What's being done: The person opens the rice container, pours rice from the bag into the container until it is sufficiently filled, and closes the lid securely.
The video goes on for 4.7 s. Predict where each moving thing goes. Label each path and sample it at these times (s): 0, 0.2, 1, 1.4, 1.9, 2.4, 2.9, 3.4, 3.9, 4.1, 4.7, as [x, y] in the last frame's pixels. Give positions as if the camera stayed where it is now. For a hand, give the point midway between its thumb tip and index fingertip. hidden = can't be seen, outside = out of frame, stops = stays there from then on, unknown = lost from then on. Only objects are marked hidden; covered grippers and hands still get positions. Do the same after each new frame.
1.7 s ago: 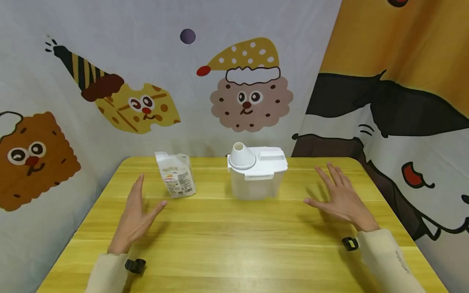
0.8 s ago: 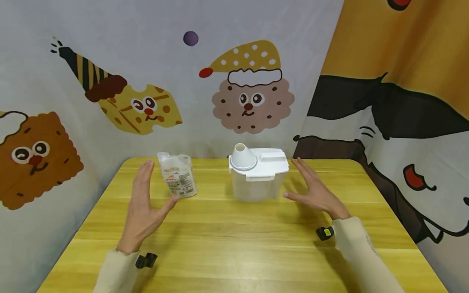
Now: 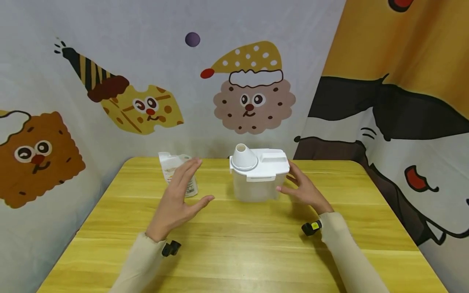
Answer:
left hand: [207, 180] [218, 179] [251, 183] [262, 185] [267, 180] [265, 180] [264, 175] [265, 175] [268, 176] stops

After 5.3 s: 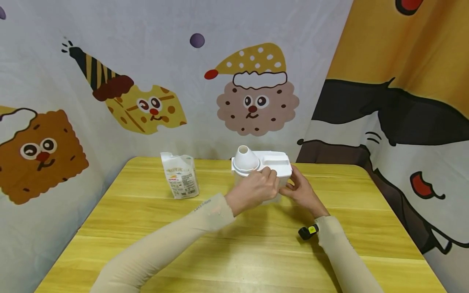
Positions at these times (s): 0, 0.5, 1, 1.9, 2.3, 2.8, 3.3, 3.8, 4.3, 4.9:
left hand: [271, 181] [265, 185] [266, 178] [243, 156] [245, 159] [246, 167] [246, 165] [248, 166] [252, 172] [256, 176]
right hand: [282, 176] [281, 176] [281, 176] [280, 175] [280, 174] [280, 174] [279, 178] [274, 181] [276, 179] [276, 177]

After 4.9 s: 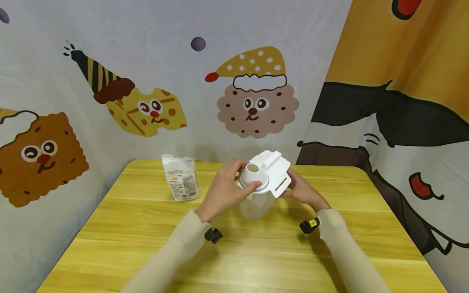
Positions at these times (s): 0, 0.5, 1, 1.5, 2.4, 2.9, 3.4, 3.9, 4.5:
left hand: [257, 177] [255, 176] [258, 186] [253, 182] [254, 179] [254, 181] [255, 181] [255, 187] [260, 181]

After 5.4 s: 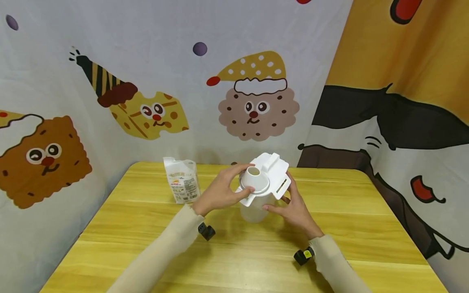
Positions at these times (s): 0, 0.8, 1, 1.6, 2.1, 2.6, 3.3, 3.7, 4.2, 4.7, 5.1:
left hand: [257, 179] [263, 186] [262, 185] [260, 185] [262, 187] [267, 190] [257, 186] [258, 190] [262, 191] [263, 192] [258, 195]
right hand: [277, 187] [276, 187] [277, 188] [272, 196] [272, 197] [275, 197] stops

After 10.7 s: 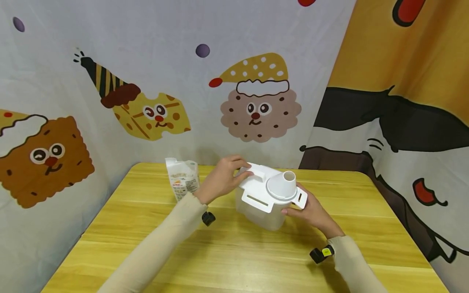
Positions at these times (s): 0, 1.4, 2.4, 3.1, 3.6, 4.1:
left hand: [253, 172] [253, 179] [255, 190] [256, 190] [250, 195] [252, 199]
right hand: [284, 197] [289, 194] [289, 192] [290, 187] stops

